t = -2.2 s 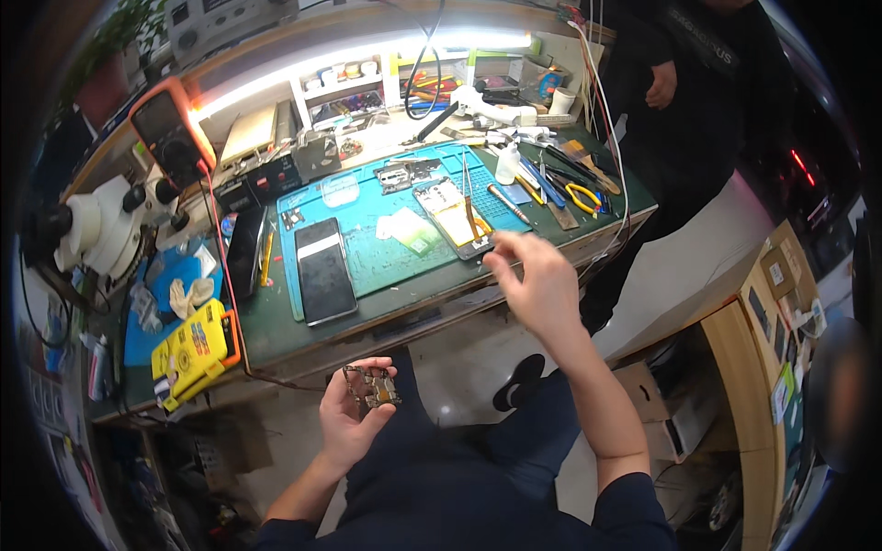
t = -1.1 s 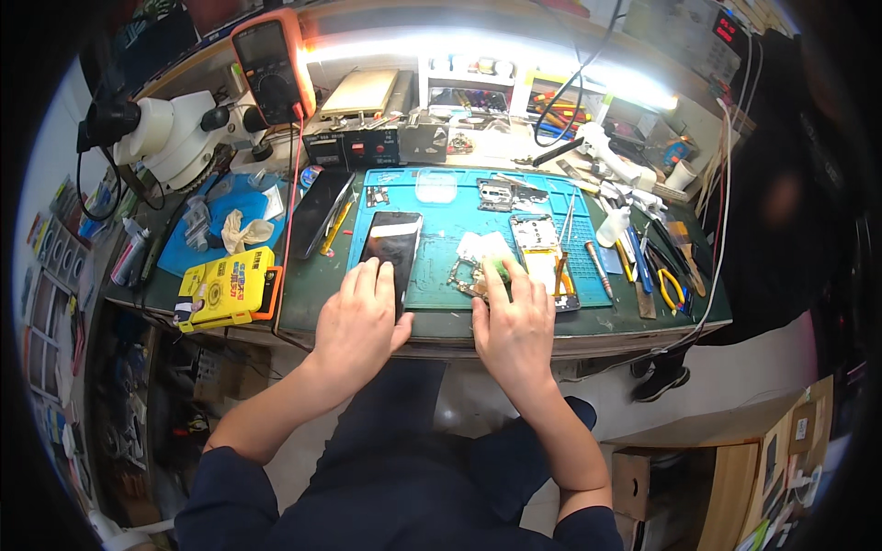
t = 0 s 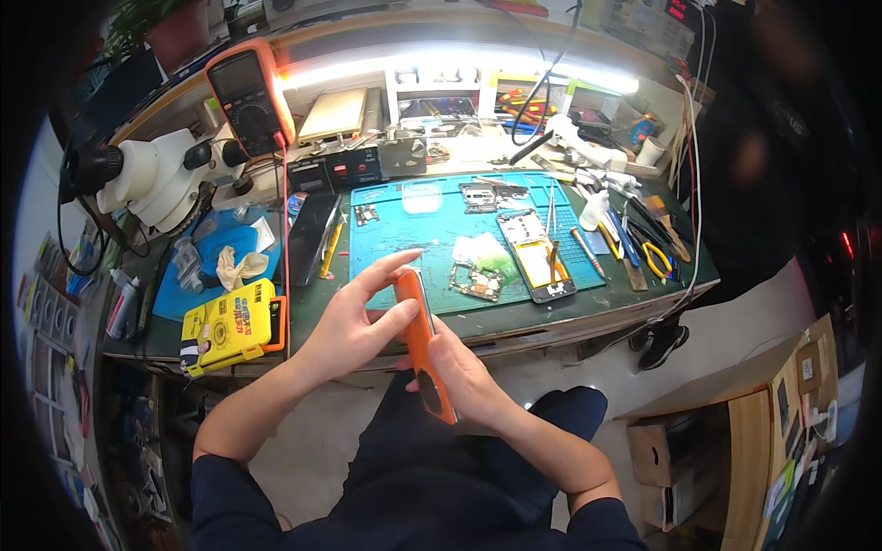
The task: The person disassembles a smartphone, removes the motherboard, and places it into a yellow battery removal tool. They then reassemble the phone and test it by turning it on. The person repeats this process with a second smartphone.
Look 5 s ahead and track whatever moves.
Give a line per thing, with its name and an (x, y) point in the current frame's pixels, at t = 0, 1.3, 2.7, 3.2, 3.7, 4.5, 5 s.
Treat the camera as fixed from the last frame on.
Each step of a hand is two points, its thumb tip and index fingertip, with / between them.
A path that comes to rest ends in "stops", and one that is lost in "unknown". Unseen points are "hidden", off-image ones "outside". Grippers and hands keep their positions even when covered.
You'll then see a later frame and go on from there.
smartphone body with black screen: (427, 344) (407, 290) (409, 270) stops
orange phone back cover with white inside: (418, 347) (336, 296) (370, 297) stops
left hand: (414, 306)/(421, 260) (331, 252)/(344, 220) (369, 349)/(354, 284) (393, 392)/(370, 319) (394, 389)/(370, 317) (423, 362)/(407, 316) (420, 357)/(406, 314)
right hand: (431, 338)/(410, 307) (422, 260)/(385, 271) (457, 272)/(463, 272) (440, 281)/(445, 280) (434, 307)/(437, 304) (513, 247)/(509, 267) (481, 268)/(474, 276)

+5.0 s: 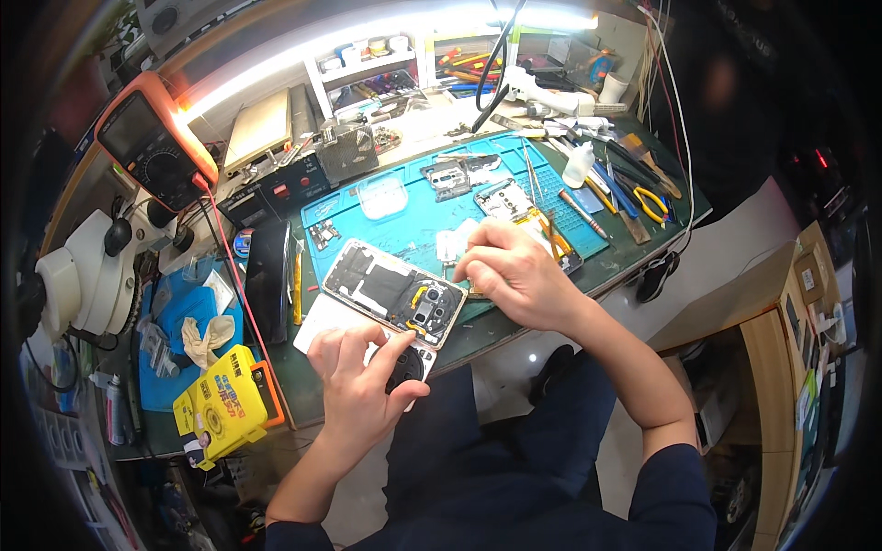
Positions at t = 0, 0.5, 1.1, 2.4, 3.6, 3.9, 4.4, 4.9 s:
left hand: (436, 388)/(404, 339) (393, 318)/(394, 305) (400, 316)/(397, 308) (399, 318)/(393, 312) (405, 324)/(397, 317) (410, 332)/(406, 327) (420, 337)/(419, 333) (425, 336)/(424, 332)
right hand: (477, 267)/(468, 275) (420, 262)/(432, 278) (414, 270)/(425, 273) (418, 280)/(430, 280) (434, 298)/(437, 296) (454, 333)/(453, 329) (477, 311)/(472, 305) (473, 331)/(463, 321)

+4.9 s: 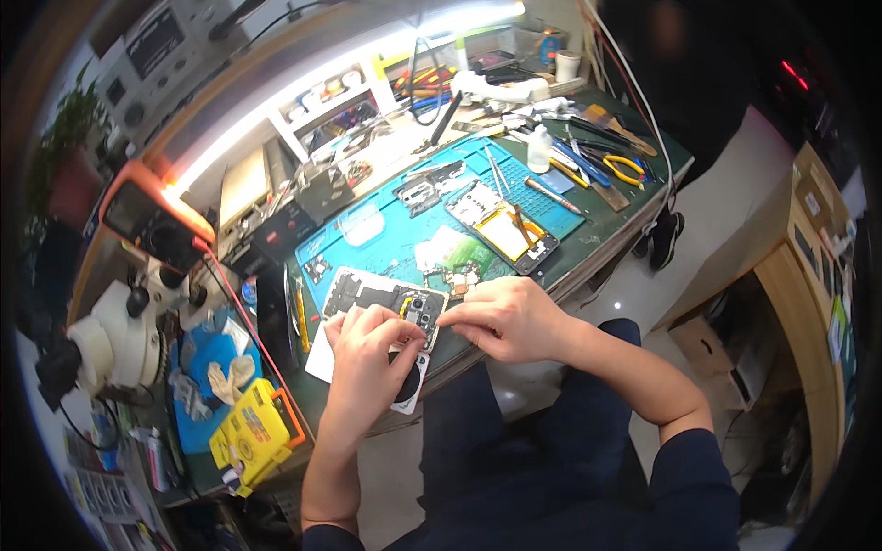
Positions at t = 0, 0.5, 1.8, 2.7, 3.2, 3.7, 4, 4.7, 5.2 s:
phone motherboard: (462, 281) (462, 281) (437, 306) (469, 280) (467, 281) (468, 282) (467, 283) (468, 279) (423, 266)
left hand: (418, 343)/(416, 339) (416, 343)/(415, 340) (426, 333)/(426, 302) (413, 347)/(385, 287) (391, 347)/(373, 282) (387, 337)/(373, 313) (385, 337)/(372, 316) (387, 323)/(374, 297) (393, 267)/(395, 268)
right hand: (462, 331)/(450, 322) (468, 339)/(450, 332) (467, 304)/(451, 286) (482, 282)/(481, 260) (483, 283)/(481, 259) (485, 284)/(483, 261) (485, 283)/(482, 262) (485, 281)/(483, 255) (468, 300)/(476, 235)

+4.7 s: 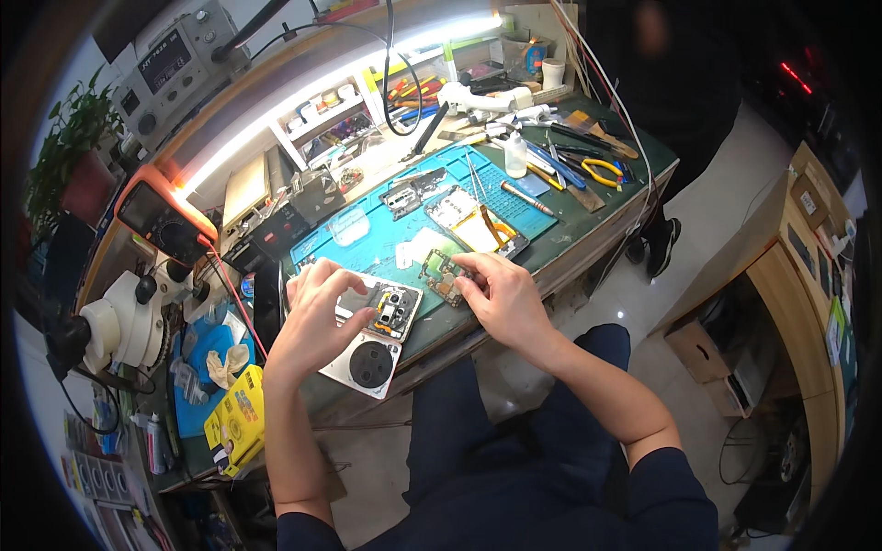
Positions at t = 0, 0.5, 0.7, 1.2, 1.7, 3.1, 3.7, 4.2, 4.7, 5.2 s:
phone motherboard: (444, 277) (398, 263) (394, 254) (428, 268) (426, 278) (476, 178) (294, 280) (397, 293) (409, 283) (379, 286)
left hand: (368, 316)/(358, 292) (371, 263)/(375, 265) (368, 257)/(370, 261) (400, 292)/(403, 269) (399, 300)/(402, 275) (421, 220)/(433, 200) (270, 282)/(272, 271) (372, 289)/(377, 274) (382, 289)/(386, 270) (340, 279)/(388, 274)
right hand: (460, 279)/(459, 256) (436, 294)/(441, 234) (425, 319)/(419, 268) (444, 279)/(438, 257) (442, 288)/(434, 265) (476, 200)/(497, 194) (425, 314)/(422, 305) (426, 286)/(421, 276) (432, 296)/(424, 291) (441, 286)/(439, 273)

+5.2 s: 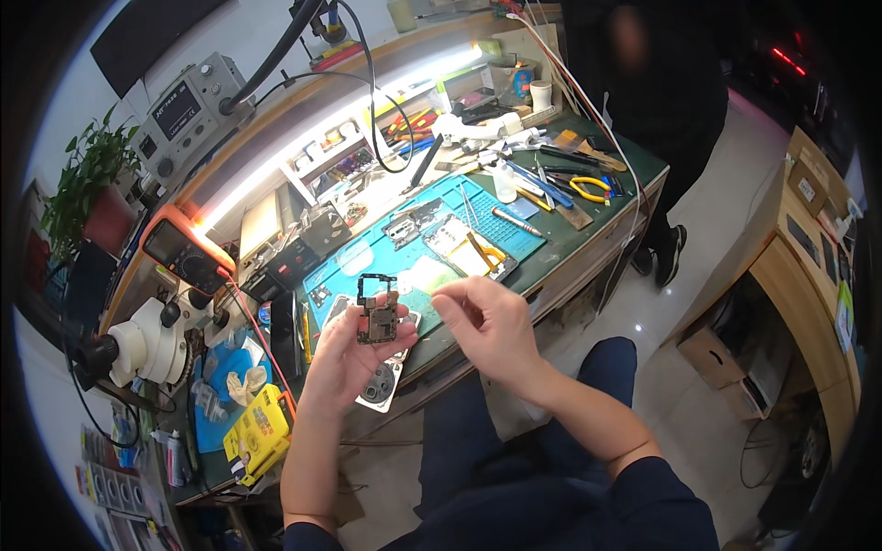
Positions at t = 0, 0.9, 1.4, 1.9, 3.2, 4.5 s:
phone motherboard: (379, 310) (419, 254) (363, 242) (398, 240) (440, 207) (424, 275)
left hand: (344, 305)/(387, 299) (404, 285)/(387, 253) (319, 274)/(373, 226) (412, 268)/(371, 228) (404, 222)/(396, 210) (397, 267)/(409, 258)
right hand: (432, 308)/(432, 297) (434, 278)/(439, 270) (405, 280)/(405, 241) (431, 246)/(428, 229) (459, 208)/(479, 192) (462, 287)/(455, 275)

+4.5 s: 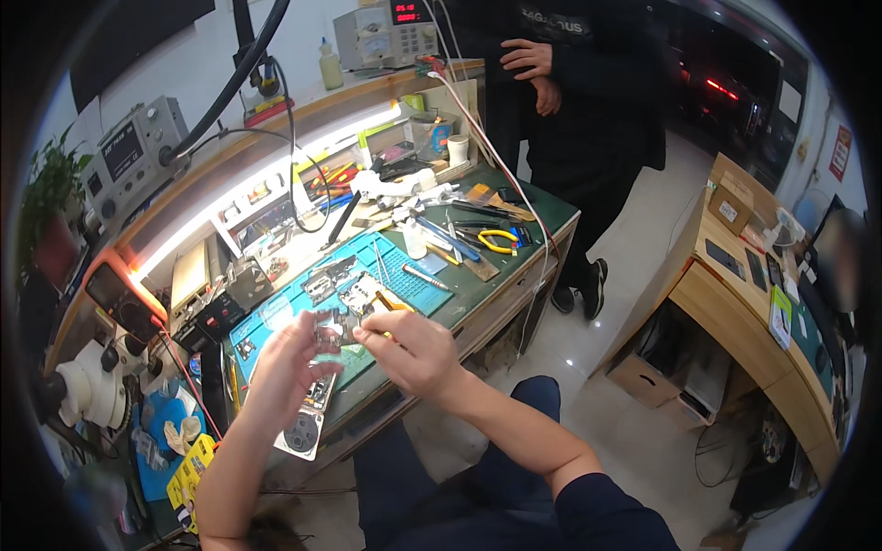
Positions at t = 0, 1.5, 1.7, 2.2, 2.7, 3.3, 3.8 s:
phone motherboard: (335, 333) (365, 352) (368, 351) (367, 355) (356, 354) stops
left hand: (311, 327)/(323, 317) (350, 386)/(363, 364) (354, 388)/(365, 363) (356, 378)/(361, 359) (354, 386)/(334, 392) (347, 381)/(324, 387) (368, 378)/(357, 334)
right hand: (370, 344)/(361, 333) (386, 371)/(383, 361) (387, 369)/(384, 361) (381, 357)/(385, 346) (373, 366)/(400, 365) (375, 361)/(401, 360) (370, 303)/(403, 317)

